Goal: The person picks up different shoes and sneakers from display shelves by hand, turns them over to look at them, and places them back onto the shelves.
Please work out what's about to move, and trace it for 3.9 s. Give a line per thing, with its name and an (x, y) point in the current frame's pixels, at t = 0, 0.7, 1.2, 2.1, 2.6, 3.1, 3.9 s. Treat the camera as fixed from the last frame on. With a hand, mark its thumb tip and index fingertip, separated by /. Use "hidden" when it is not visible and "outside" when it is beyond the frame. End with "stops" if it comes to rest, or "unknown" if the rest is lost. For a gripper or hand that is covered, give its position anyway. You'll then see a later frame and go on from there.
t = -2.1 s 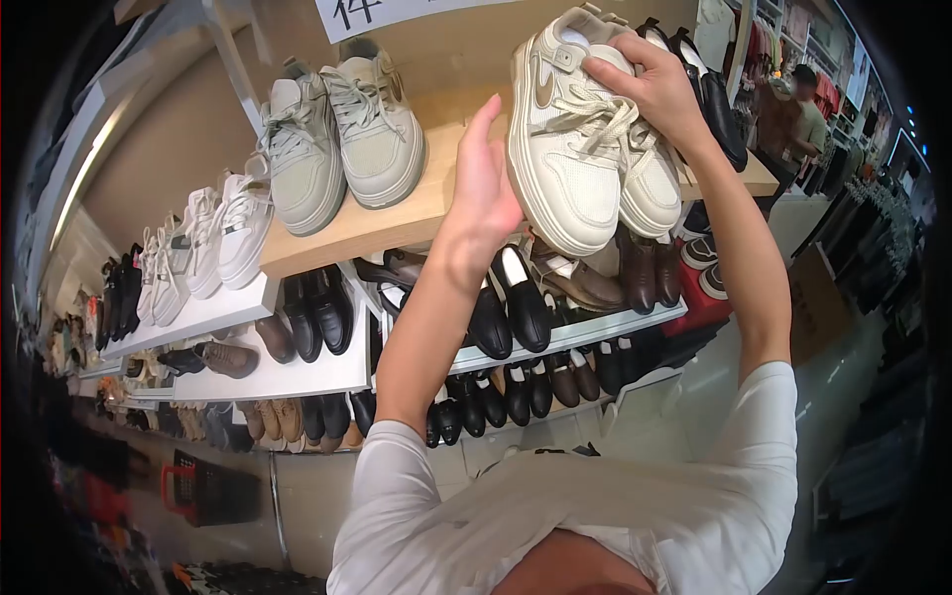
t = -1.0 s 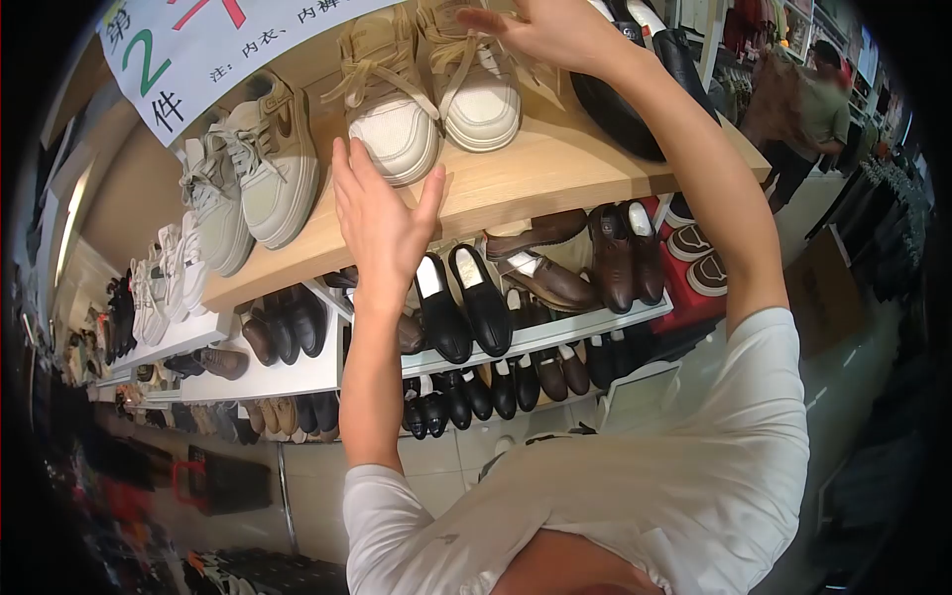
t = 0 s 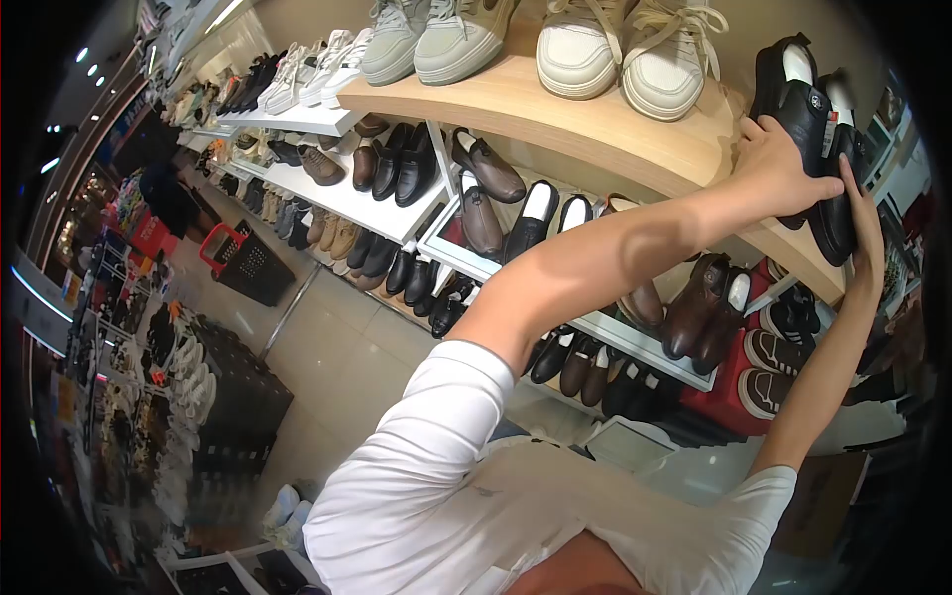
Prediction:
black slip-on shoe: (791, 119) (795, 141) (774, 276) (322, 471) (332, 462) (329, 418) (227, 366)
black slip-on shoe with tag: (836, 171) (840, 182) (841, 332) (409, 453) (419, 443) (424, 384) (357, 308)
left hand: (832, 192)/(759, 124) (814, 174)/(780, 122) (714, 403)/(689, 243) (309, 456)/(334, 445) (310, 440)/(335, 431) (324, 457)/(345, 406) (228, 389)/(234, 357)
right hand: (841, 157)/(831, 175) (850, 166)/(840, 167) (832, 363)/(851, 324) (405, 443)/(378, 452) (408, 443)/(395, 444) (406, 435)/(438, 377) (329, 373)/(356, 313)

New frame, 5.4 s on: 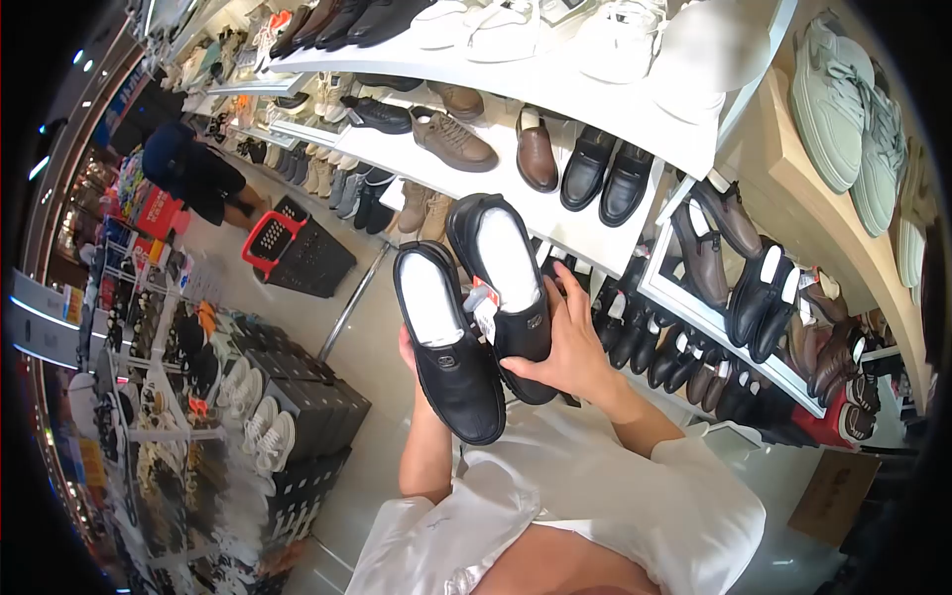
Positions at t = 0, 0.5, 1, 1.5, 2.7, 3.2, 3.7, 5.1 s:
black slip-on shoe: (449, 345) (435, 284) (373, 239) (380, 229) (478, 291) (475, 308) (457, 292) (468, 5)
black slip-on shoe with tag: (509, 297) (492, 243) (413, 220) (419, 235) (549, 338) (518, 373) (502, 359) (520, 9)
white sneaker with grey trim: (443, 22) (443, 22) (443, 22) (443, 22) (443, 22) (486, 21) (490, 24) (248, 109)
white sneaker with grey trim and tag: (503, 27) (503, 27) (503, 27) (503, 27) (503, 27) (552, 27) (557, 26) (267, 138)
left hand: (390, 324)/(446, 284) (389, 249)/(441, 225) (358, 211)/(392, 201) (378, 199)/(406, 202) outside outside outside (220, 130)/(219, 130)
right hand: (511, 361)/(551, 274) (468, 271)/(476, 235) (352, 235)/(366, 212) (350, 226)/(370, 209) (507, 278)/(518, 309) (501, 307)/(500, 338) (483, 293)/(481, 323) outside

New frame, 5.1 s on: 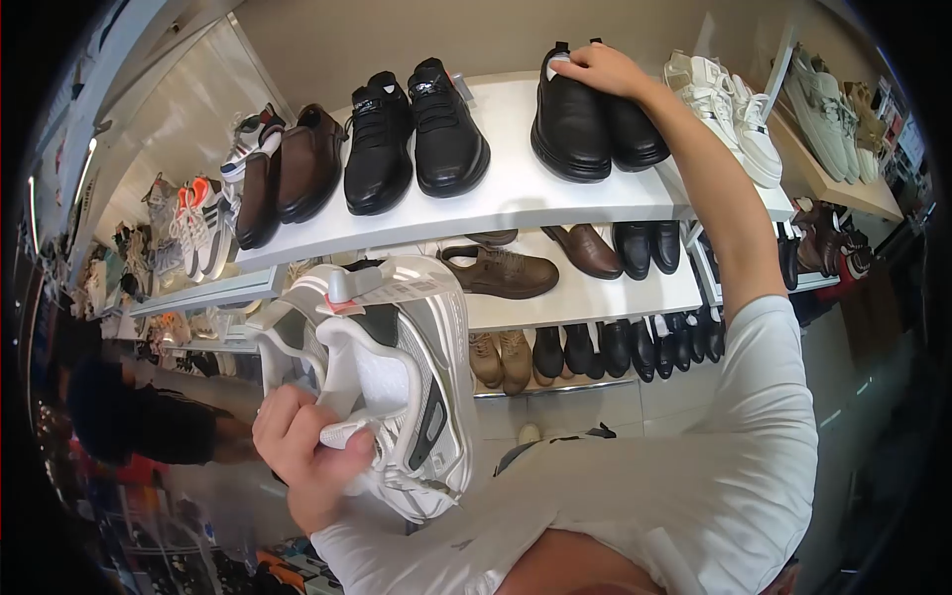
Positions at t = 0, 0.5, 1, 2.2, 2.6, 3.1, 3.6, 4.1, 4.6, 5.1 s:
white sneaker with grey trim: (297, 350) (306, 289) (662, 289) (821, 453) (820, 376) (829, 344) (831, 360) (890, 369) (914, 297) (915, 228)
white sneaker with grey trim and tag: (399, 387) (416, 318) (703, 361) (810, 497) (833, 453) (839, 432) (858, 432) (865, 402) (914, 324) (915, 232)
left hand: (380, 432)/(324, 421) (393, 359)/(340, 349) (712, 417)/(685, 380) (846, 446)/(859, 429) (838, 343)/(839, 342) (840, 328)/(846, 339) (833, 334)/(832, 333) (897, 362)/(906, 357) (917, 336)/(921, 316) unknown
right hand: (556, 66)/(576, 73) (572, 334)/(545, 234) (716, 424)/(672, 362) (822, 528)/(825, 471) (848, 476)/(843, 435) (854, 443)/(846, 418) (868, 440)/(863, 417) (877, 415)/(863, 399) (915, 346)/(904, 322) (921, 234)/(917, 224)

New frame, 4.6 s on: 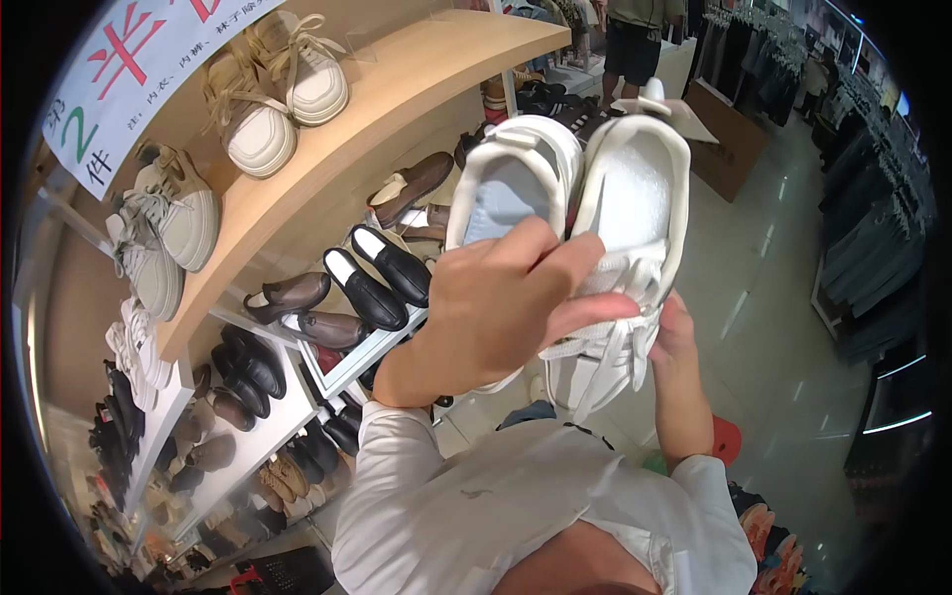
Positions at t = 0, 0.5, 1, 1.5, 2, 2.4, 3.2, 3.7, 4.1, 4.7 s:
white sneaker with grey trim: (506, 238) (430, 60) (416, 7) (421, 34) (407, 34) (407, 30) stops
white sneaker with grey trim and tag: (622, 260) (524, 34) outside (470, 4) (474, 9) (474, 6) (464, 0) (471, 4) stops
left hand: (601, 330)/(583, 262) outside outside outside outside outside (500, 65)/(465, 31) (535, 459)/(540, 460) (508, 456)/(511, 454) (476, 461)/(480, 452)
right hand: (667, 306)/(612, 254) (570, 16)/(535, 15) outside outside/(459, 1) outside outside outside (555, 182)/(553, 181) (531, 398)/(519, 391) (478, 421)/(465, 416)

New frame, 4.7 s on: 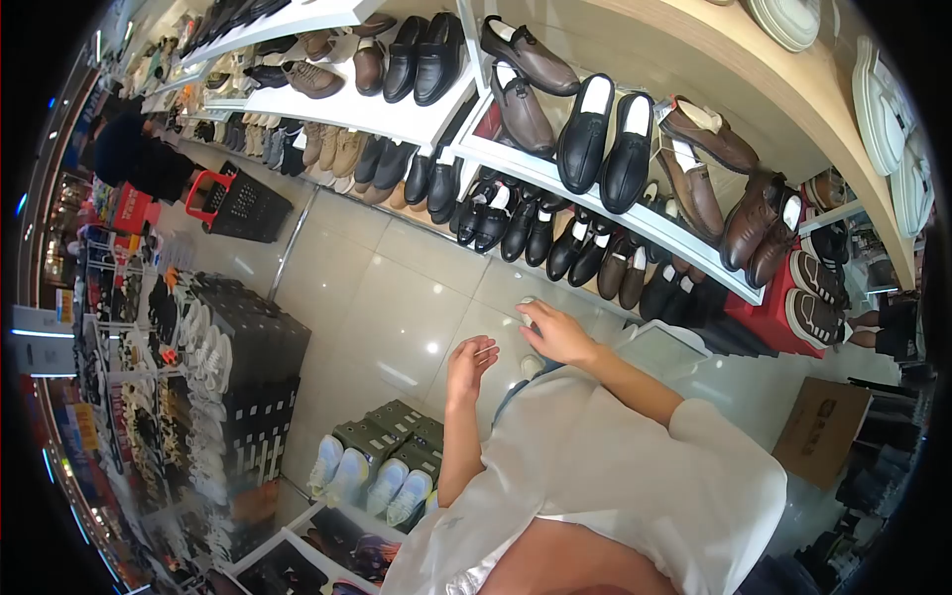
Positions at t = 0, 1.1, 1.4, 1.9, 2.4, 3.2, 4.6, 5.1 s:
grey-brown loafer with black toggle: (522, 110) (513, 98) (511, 105) (433, 150) (375, 160) (389, 163) (427, 177) (422, 194)
grey-brown loafer with black toggle: (530, 58) (530, 58) (530, 58) (530, 58) (513, 50) (428, 117) (493, 186) (487, 193)
left hand: (477, 341)/(486, 337) (438, 208)/(448, 210) (413, 183)/(425, 191) (408, 130)/(434, 131) (345, 145)/(381, 138) (352, 149)/(389, 133) (408, 162)/(445, 157) (450, 179)/(451, 166)
right hand: (522, 329)/(521, 312) (501, 123)/(538, 99) (495, 123)/(538, 108) (436, 142)/(464, 157) (512, 64)/(543, 34) (410, 130)/(455, 109) (488, 134)/(506, 137) (479, 145)/(499, 137)

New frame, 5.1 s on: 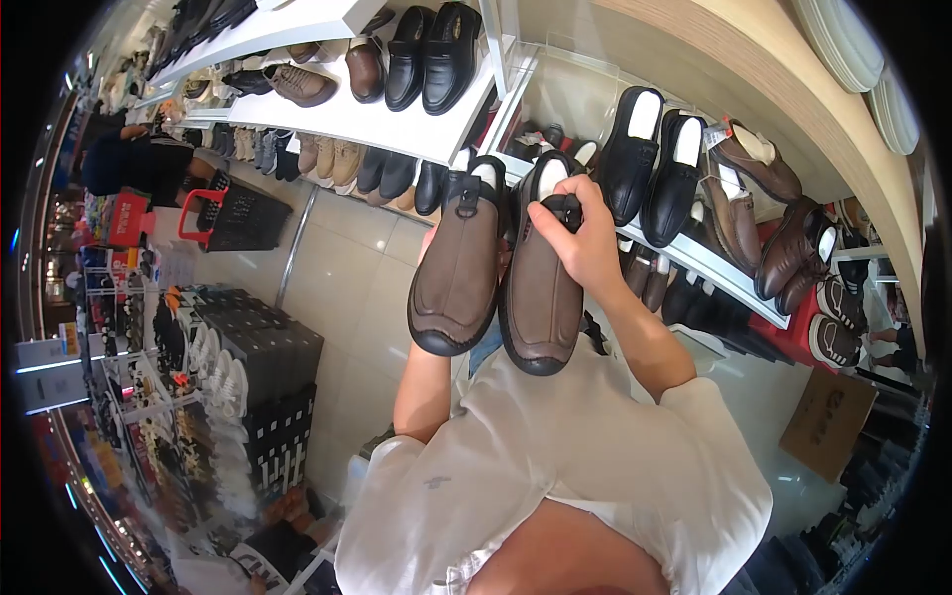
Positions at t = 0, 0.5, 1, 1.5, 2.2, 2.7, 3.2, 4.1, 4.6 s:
grey-brown loafer with black toggle: (458, 260) (455, 275) (384, 287) (263, 333) (209, 326) (184, 239) (189, 175) (238, 130) (233, 144)
grey-brown loafer with black toggle: (541, 268) (512, 254) (441, 254) (274, 301) (205, 292) (190, 208) (200, 152) (238, 163) (229, 178)
left hand: (495, 248)/(493, 225) (415, 257)/(454, 246) (366, 297)/(399, 267) (259, 335)/(276, 309) (204, 334)/(208, 299) (177, 243)/(191, 218) (186, 173)/(200, 149) (215, 102)/(218, 98) (246, 71)/(243, 64)
right hand: (534, 211)/(556, 199) (480, 254)/(483, 234) (397, 315)/(411, 283) (244, 329)/(256, 309) (177, 315)/(190, 304) (161, 214)/(177, 210) (179, 170)/(187, 155) (238, 113)/(250, 130) (237, 134)/(239, 147)

